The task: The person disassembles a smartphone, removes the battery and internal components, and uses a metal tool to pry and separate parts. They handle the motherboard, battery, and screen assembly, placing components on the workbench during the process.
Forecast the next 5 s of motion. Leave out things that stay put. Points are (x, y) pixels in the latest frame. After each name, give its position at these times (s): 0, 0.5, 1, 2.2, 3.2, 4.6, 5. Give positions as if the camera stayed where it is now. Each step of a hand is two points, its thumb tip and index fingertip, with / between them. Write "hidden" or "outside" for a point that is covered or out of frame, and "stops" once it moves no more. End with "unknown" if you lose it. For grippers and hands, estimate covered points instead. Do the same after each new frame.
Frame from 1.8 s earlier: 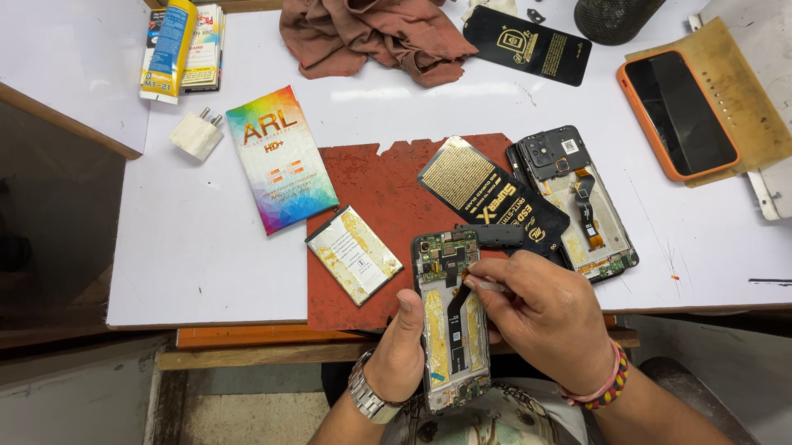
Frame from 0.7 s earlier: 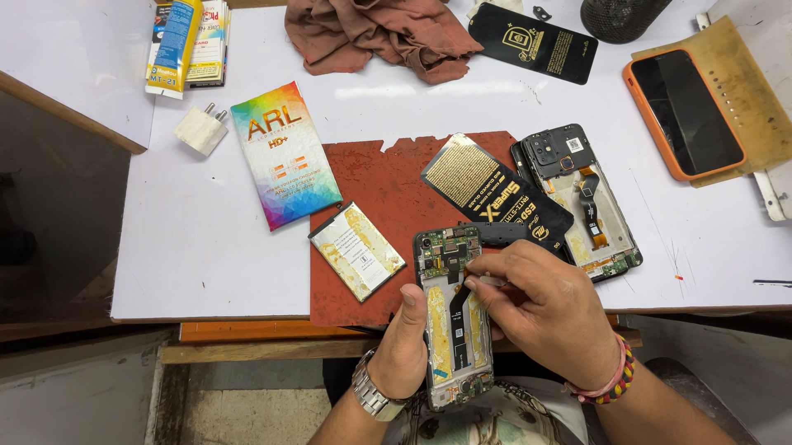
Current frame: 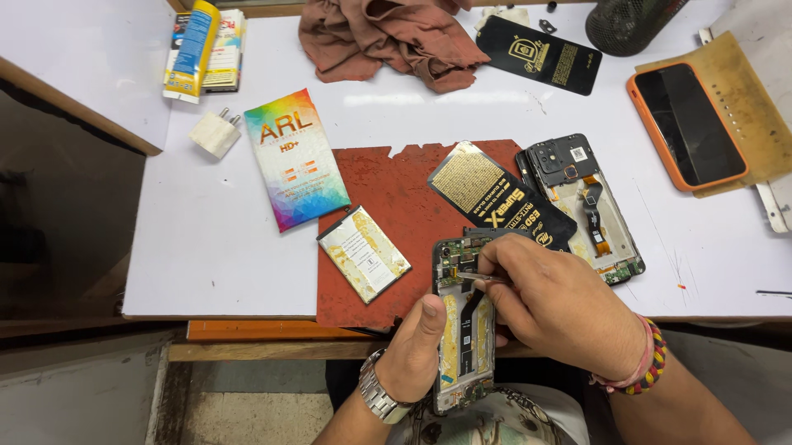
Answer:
opened smartphone with cracked black screen: (464, 324) (505, 397) (497, 375) (493, 378) (521, 357) (491, 439) (467, 425)
thin metal pry tool: (485, 278) (527, 353) (550, 345) hidden (602, 376) (642, 400) (644, 423)
left hand: (427, 296)/(493, 296) (476, 369)/(534, 357) (452, 342)/(518, 331) (442, 336)/(515, 323) (460, 393)/(465, 313) (453, 399)/(546, 416) outside/(477, 340)
right hand: (490, 289)/(492, 274) (531, 370)/(532, 350) (521, 343)/(515, 311) (583, 422)/(594, 414) (565, 383)/(533, 356) (627, 407)/(583, 402) (670, 400)/(639, 422)

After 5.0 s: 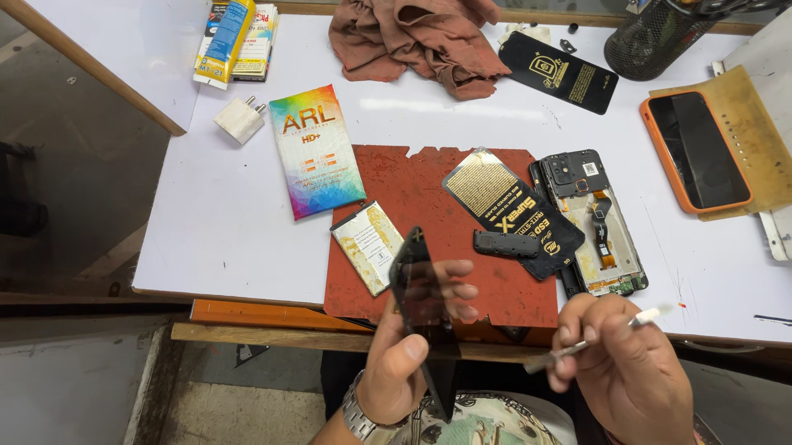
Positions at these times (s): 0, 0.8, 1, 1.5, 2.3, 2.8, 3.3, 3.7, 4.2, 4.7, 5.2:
opened smartphone with cracked black screen: (424, 324) (405, 290) (396, 288) (394, 283) (497, 415) (502, 426) (503, 425) (505, 428) (500, 435) (516, 442) (511, 430)
thin metal pry tool: (596, 339) (577, 385) (563, 369) (542, 364) (624, 368) (590, 357) (591, 353) (592, 356) (609, 384) (587, 354) (638, 406)
left hand: (425, 332)/(443, 257) (409, 306)/(366, 232) (390, 294)/(358, 236) (392, 294)/(362, 228) outside/(533, 387) (461, 439)/(534, 402) (463, 439)/(535, 390) (459, 441)/(538, 405) outside/(534, 407) outside/(556, 415) (499, 424)/(546, 377)
right hand: (622, 317)/(591, 338) (534, 373)/(553, 370) (532, 361)/(552, 363) (514, 361)/(531, 365) (605, 382)/(601, 366) (569, 372)/(568, 359) (575, 366)/(573, 353) (570, 372)/(571, 362) (559, 402)/(570, 387) (581, 369)/(582, 363) (590, 412)/(595, 395)

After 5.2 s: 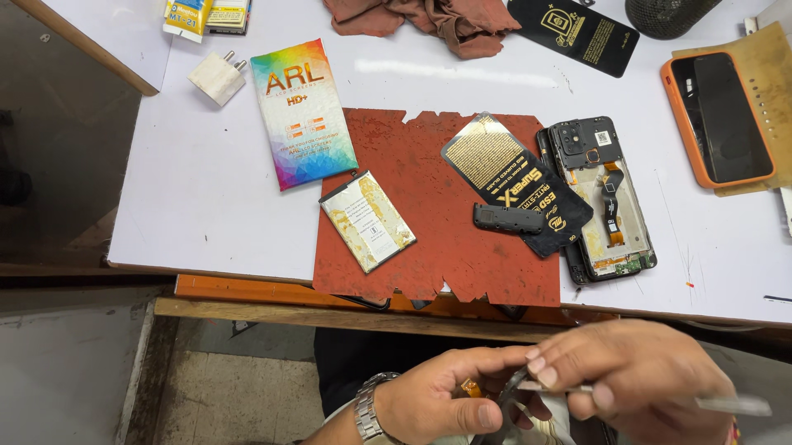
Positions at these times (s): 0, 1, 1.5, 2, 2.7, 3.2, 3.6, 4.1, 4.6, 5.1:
opened smartphone with cracked black screen: (505, 412) (518, 421) (513, 422) (501, 412) (496, 414) (494, 414) (494, 420) (498, 428) (491, 419) (488, 405)
thin metal pry tool: (643, 397) (636, 374) (607, 347) (643, 361) (635, 375) (555, 409) (583, 406) (594, 354) (589, 342) (552, 403)
left hand: (493, 408)/(543, 357) (505, 434)/(543, 392) (503, 412)/(554, 391) (470, 403)/(537, 359) (458, 404)/(529, 366) (460, 412)/(525, 364) (460, 428)/(524, 370) (458, 429)/(530, 401) (450, 395)/(534, 391) (464, 387)/(525, 346)
right hand: (591, 401)/(598, 384) (570, 412)/(602, 401) (572, 376)/(591, 367) (580, 375)/(607, 366) (560, 385)/(589, 372) (554, 418)/(556, 409) (548, 418)/(563, 398) (549, 384)/(573, 372) (550, 369)/(570, 357) (514, 363)/(513, 327)

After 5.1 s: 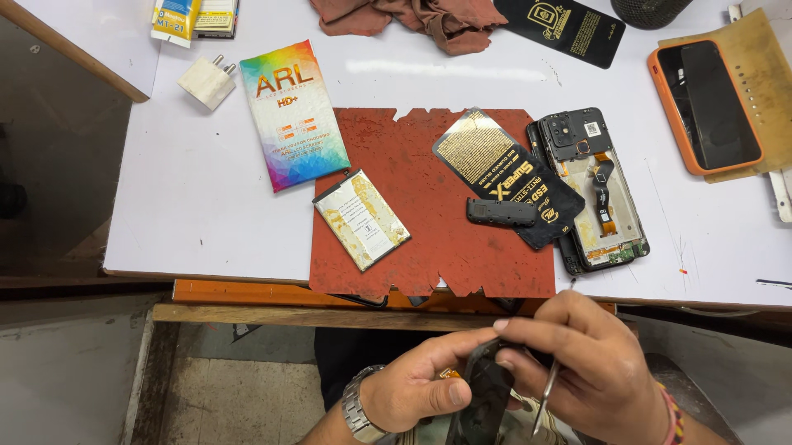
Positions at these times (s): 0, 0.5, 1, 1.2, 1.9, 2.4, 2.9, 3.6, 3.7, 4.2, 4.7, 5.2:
opened smartphone with cracked black screen: (483, 398) (485, 399) (473, 394) (473, 393) (475, 395) (461, 389) (470, 391) (470, 386) (470, 386) (474, 395) (477, 398) (480, 400)
thin metal pry tool: (546, 393) (535, 399) (591, 353) (601, 358) (536, 404) (670, 357) (669, 346) (568, 364) (568, 365) (570, 351) (573, 335) (581, 350)
left hand: (458, 381)/(519, 338) (452, 376)/(523, 342) (433, 363)/(516, 345) (435, 363)/(515, 330) (445, 364)/(510, 327) (420, 346)/(506, 319) (433, 359)/(509, 322) (435, 359)/(496, 318) (435, 360)/(497, 320) (442, 385)/(501, 326) (446, 381)/(510, 333) (449, 390)/(508, 336)
right hand: (507, 355)/(505, 320) (507, 350)/(523, 338) (546, 316)/(549, 303) (534, 331)/(542, 311) (504, 351)/(512, 335) (643, 317)/(586, 326) (611, 349)/(610, 359) (506, 366)/(527, 359) (504, 364)/(526, 358) (508, 363)/(531, 362) (521, 363)/(548, 354) (514, 378)/(545, 371)

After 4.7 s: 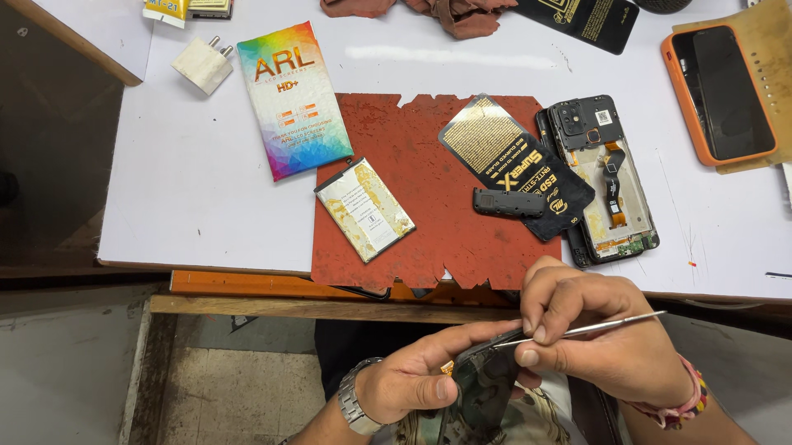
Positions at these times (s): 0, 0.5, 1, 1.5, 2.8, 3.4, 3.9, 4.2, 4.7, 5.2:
opened smartphone with cracked black screen: (483, 393) (485, 395) (489, 407) (490, 410) (495, 343) (564, 236) (551, 215) (551, 213) (546, 218) (547, 218)
thin metal pry tool: (580, 330) (590, 345) (576, 329) (575, 337) (627, 300) (732, 282) (684, 253) (693, 250) (679, 252) (727, 278)
left hand: (452, 375)/(516, 327) (454, 385)/(514, 330) (456, 394)/(524, 350) (456, 399)/(533, 358) (477, 369)/(474, 278) (592, 307)/(565, 242) (579, 251)/(534, 218) (582, 244)/(537, 220) (582, 246)/(550, 230) (581, 239)/(546, 223)
right hand: (527, 357)/(555, 348) (520, 373)/(553, 366) (528, 377)/(551, 360) (552, 366)/(562, 349) (572, 323)/(579, 313) (603, 262)/(644, 237) (619, 242)/(634, 213) (646, 242)/(667, 222) (630, 257)/(643, 236) (720, 281)/(756, 249)

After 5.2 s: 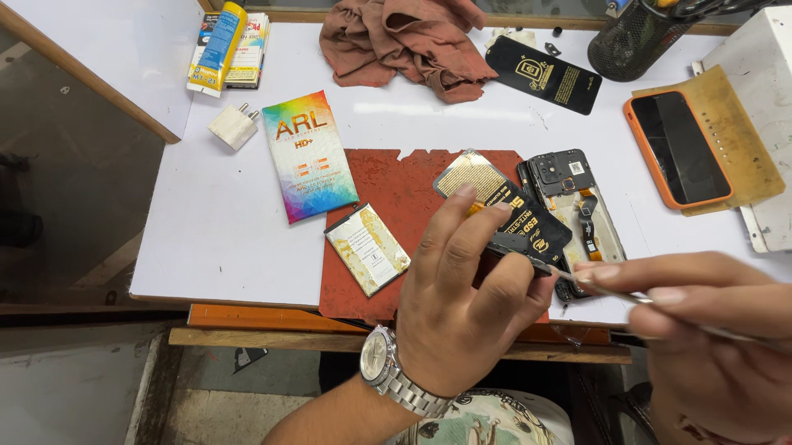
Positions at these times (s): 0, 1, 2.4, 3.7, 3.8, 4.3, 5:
opened smartphone with cracked black screen: (520, 258) (514, 267) (513, 276) (517, 293) (516, 294) (511, 292) (508, 291)
thin metal pry tool: (668, 309) (599, 336) (656, 314) (563, 342) (562, 342) (658, 335) (606, 352)
left hand: (551, 276)/(517, 262) (544, 287)/(519, 262) (545, 291)/(495, 278) (555, 312)/(498, 293) (548, 307)/(499, 292) (534, 292)/(498, 295) (534, 301)/(499, 295)
right hand: (663, 312)/(688, 285) (583, 353)/(619, 340) (625, 307)/(635, 282) (559, 390)/(574, 365) (562, 375)/(582, 348) (583, 320)/(594, 304) (592, 342)/(609, 315)

